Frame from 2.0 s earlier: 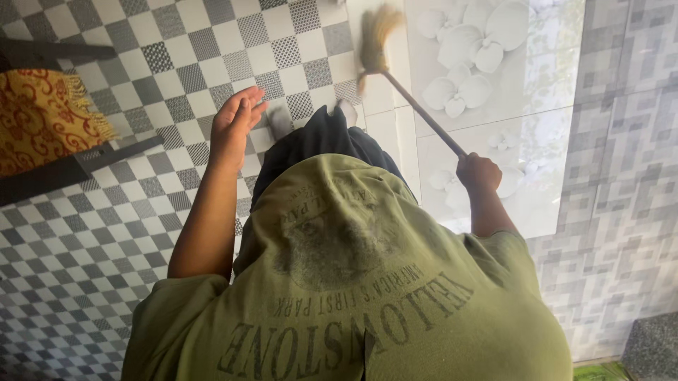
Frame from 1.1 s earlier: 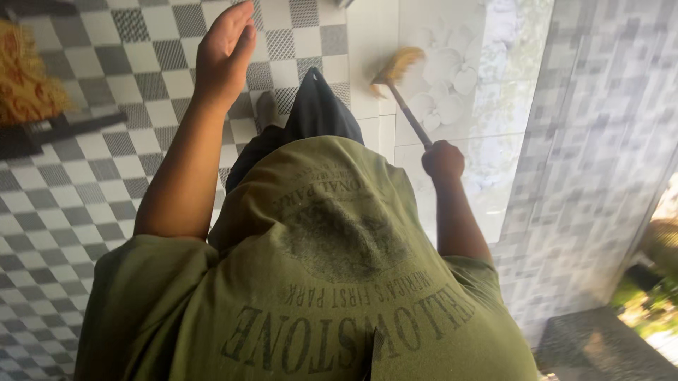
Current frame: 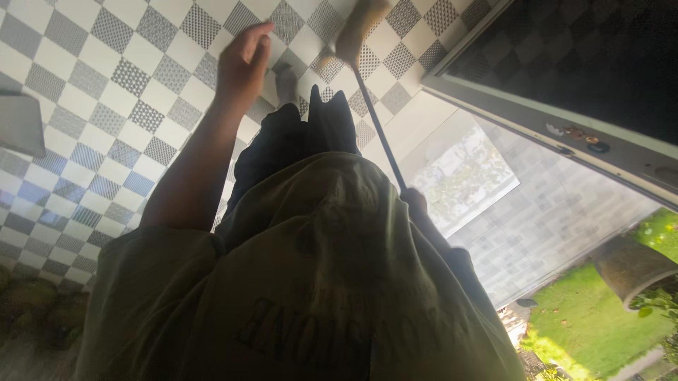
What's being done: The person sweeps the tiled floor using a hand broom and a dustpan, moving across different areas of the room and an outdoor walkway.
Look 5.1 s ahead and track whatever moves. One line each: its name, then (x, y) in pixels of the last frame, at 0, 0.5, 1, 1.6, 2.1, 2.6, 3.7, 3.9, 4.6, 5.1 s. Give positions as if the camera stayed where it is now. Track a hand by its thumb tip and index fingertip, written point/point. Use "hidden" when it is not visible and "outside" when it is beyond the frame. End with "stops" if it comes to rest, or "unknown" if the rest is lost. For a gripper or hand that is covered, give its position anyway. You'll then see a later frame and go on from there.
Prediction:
straw broom with wooden handle: (369, 104) (354, 28) outside outside outside outside outside (356, 25) (418, 104) outside
left hand: (271, 44)/(275, 29) outside outside outside unknown
right hand: (399, 188)/(402, 192) (387, 141)/(388, 149) outside outside outside outside outside (343, 123)/(345, 125) (387, 171)/(385, 174) (444, 44)/(442, 47)

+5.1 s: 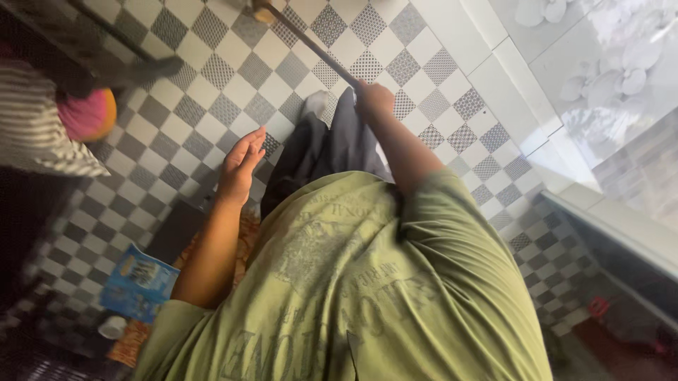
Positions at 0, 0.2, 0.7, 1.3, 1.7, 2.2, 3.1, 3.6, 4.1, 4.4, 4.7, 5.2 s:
straw broom with wooden handle: (300, 35) (377, 70) (478, 156) (402, 221) (453, 208) (581, 192) (618, 171) outside outside outside outside outside
left hand: (254, 144)/(263, 129) (245, 87)/(261, 79) (380, 61)/(392, 61) (428, 124)/(431, 125) (467, 98)/(463, 99) (621, 125)/(601, 123) outside outside outside outside outside outside
right hand: (364, 93)/(366, 89) (432, 143)/(431, 138) (435, 203)/(433, 213) (330, 288)/(315, 300) (414, 242)/(396, 250) (550, 204)/(532, 207) (579, 202)/(558, 207) outside outside outside outside outside

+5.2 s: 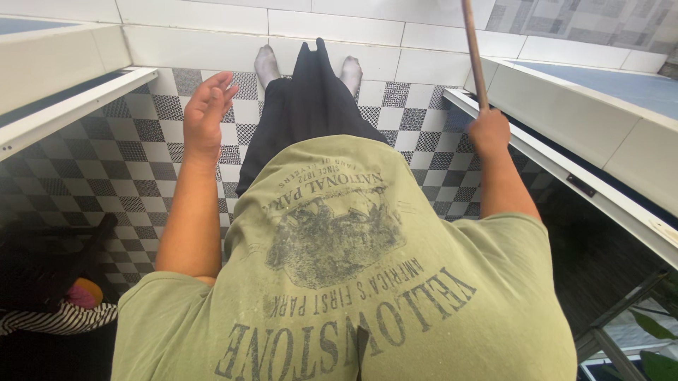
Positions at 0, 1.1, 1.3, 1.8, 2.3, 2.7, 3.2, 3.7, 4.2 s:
straw broom with wooden handle: (472, 44) (406, 43) (453, 32) (326, 36) (378, 70) (362, 27) (388, 22) (422, 40) outside
left hand: (217, 89)/(226, 75) (171, 102)/(181, 83) (173, 101)/(183, 82) (165, 109)/(176, 92) (200, 96)/(209, 77) (244, 105)/(245, 86) (259, 106)/(263, 83) (314, 57)/(311, 38) outside
right hand: (480, 113)/(485, 119) (417, 117)/(420, 118) (435, 105)/(435, 109) (332, 81)/(340, 80) (419, 167)/(424, 165) (394, 97)/(402, 97) (417, 108)/(423, 106) (454, 107)/(454, 112) outside

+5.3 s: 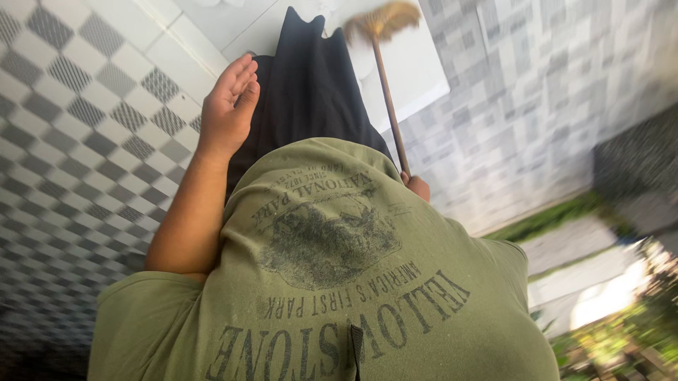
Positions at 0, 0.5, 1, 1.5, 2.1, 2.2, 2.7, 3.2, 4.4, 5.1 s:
straw broom with wooden handle: (386, 90) outside outside outside outside outside outside outside outside outside
left hand: (251, 83)/(245, 60) outside outside (281, 16)/(274, 16) (257, 18)/(249, 14) (255, 10)/(248, 6) outside (278, 4)/(277, 2) outside outside
right hand: (401, 169)/(409, 183) outside outside outside outside outside outside outside outside outside

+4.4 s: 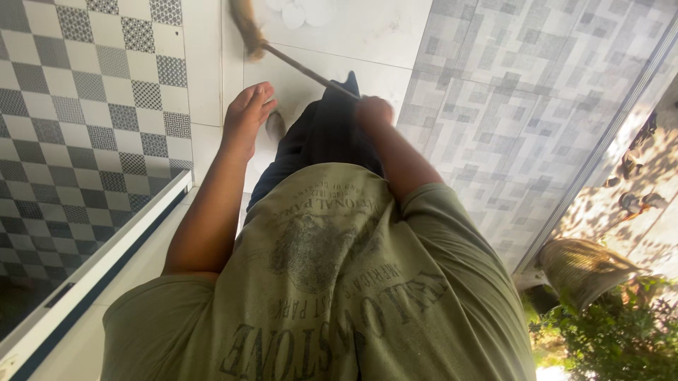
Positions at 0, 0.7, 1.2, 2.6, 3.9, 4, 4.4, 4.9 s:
straw broom with wooden handle: (297, 66) (432, 53) (277, 41) (276, 46) (331, 71) (293, 64) (298, 71) (472, 138)
left hand: (257, 87)/(267, 83) (243, 54)/(255, 52) (225, 67)/(239, 64) (193, 66)/(213, 64) (230, 75)/(249, 70) (217, 83)/(237, 76) (181, 97)/(200, 90) (213, 32)/(234, 30)
right hand: (363, 109)/(366, 107) (450, 113)/(458, 121) (343, 91)/(339, 73) (333, 104)/(334, 95) (371, 116)/(380, 117) (340, 106)/(344, 103) (357, 125)/(358, 119) (468, 191)/(475, 193)

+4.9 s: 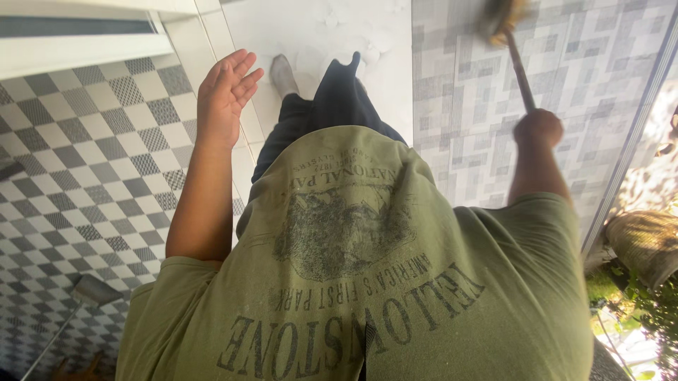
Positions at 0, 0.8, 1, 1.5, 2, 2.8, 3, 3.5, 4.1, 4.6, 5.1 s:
straw broom with wooden handle: (517, 64) (317, 32) (296, 53) (391, 54) (497, 93) (294, 60) (316, 62) (440, 22) (289, 23) (388, 1) (270, 38)
left hand: (225, 65)/(241, 53) (242, 51)/(259, 44) (230, 82)/(246, 72) (195, 90)/(210, 76) (196, 62)/(215, 53) (227, 86)/(250, 73) (261, 108)/(278, 95) (281, 94)/(299, 81) (218, 118)/(226, 100) (224, 127)/(234, 113) (207, 111)/(218, 98)
right hand: (527, 124)/(535, 125) (392, 77)/(403, 74) (362, 81)/(368, 74) (466, 111)/(466, 105) (485, 143)/(490, 149) (363, 79)/(369, 77) (388, 62)/(390, 53) (491, 75)/(507, 79) (369, 24)/(373, 19) (444, 55)/(460, 62) (336, 51)/(349, 51)

